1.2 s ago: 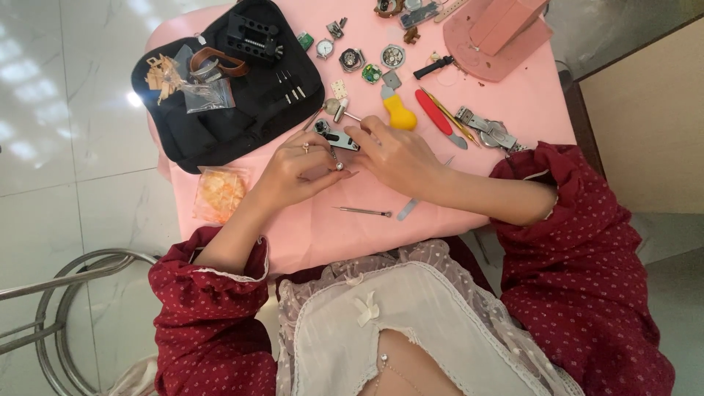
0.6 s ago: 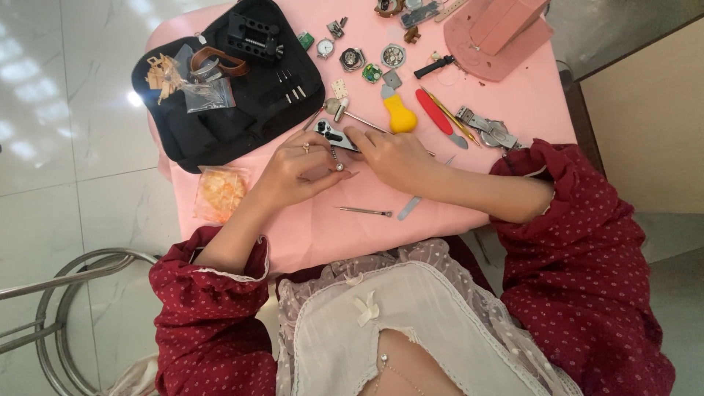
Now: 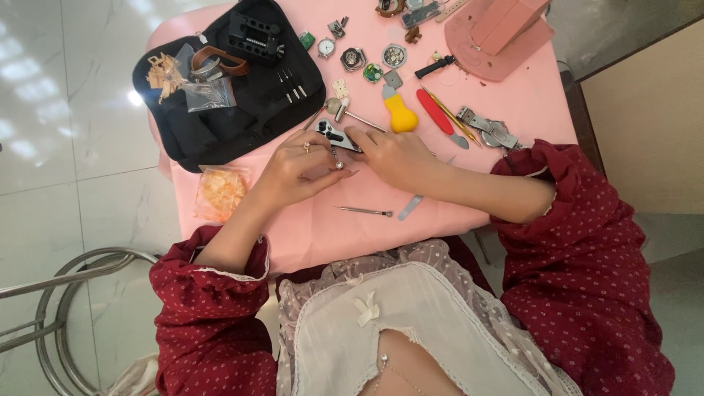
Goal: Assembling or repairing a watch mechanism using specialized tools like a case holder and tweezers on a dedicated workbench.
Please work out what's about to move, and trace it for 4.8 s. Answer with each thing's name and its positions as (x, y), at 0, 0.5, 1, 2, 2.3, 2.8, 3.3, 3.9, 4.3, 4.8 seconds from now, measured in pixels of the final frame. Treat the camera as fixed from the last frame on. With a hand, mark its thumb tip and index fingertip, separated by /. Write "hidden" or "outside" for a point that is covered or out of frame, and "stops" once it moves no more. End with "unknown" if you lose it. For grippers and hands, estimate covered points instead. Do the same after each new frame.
silver and black watch pliers: (345, 140) (346, 129) (364, 121) (359, 152) (353, 155) (349, 165) (347, 160) stops
right hand: (355, 155)/(351, 129) (363, 142)/(356, 121) (372, 125)/(376, 120) (365, 154)/(359, 142) (362, 158)/(353, 146) (356, 168)/(346, 154) stops

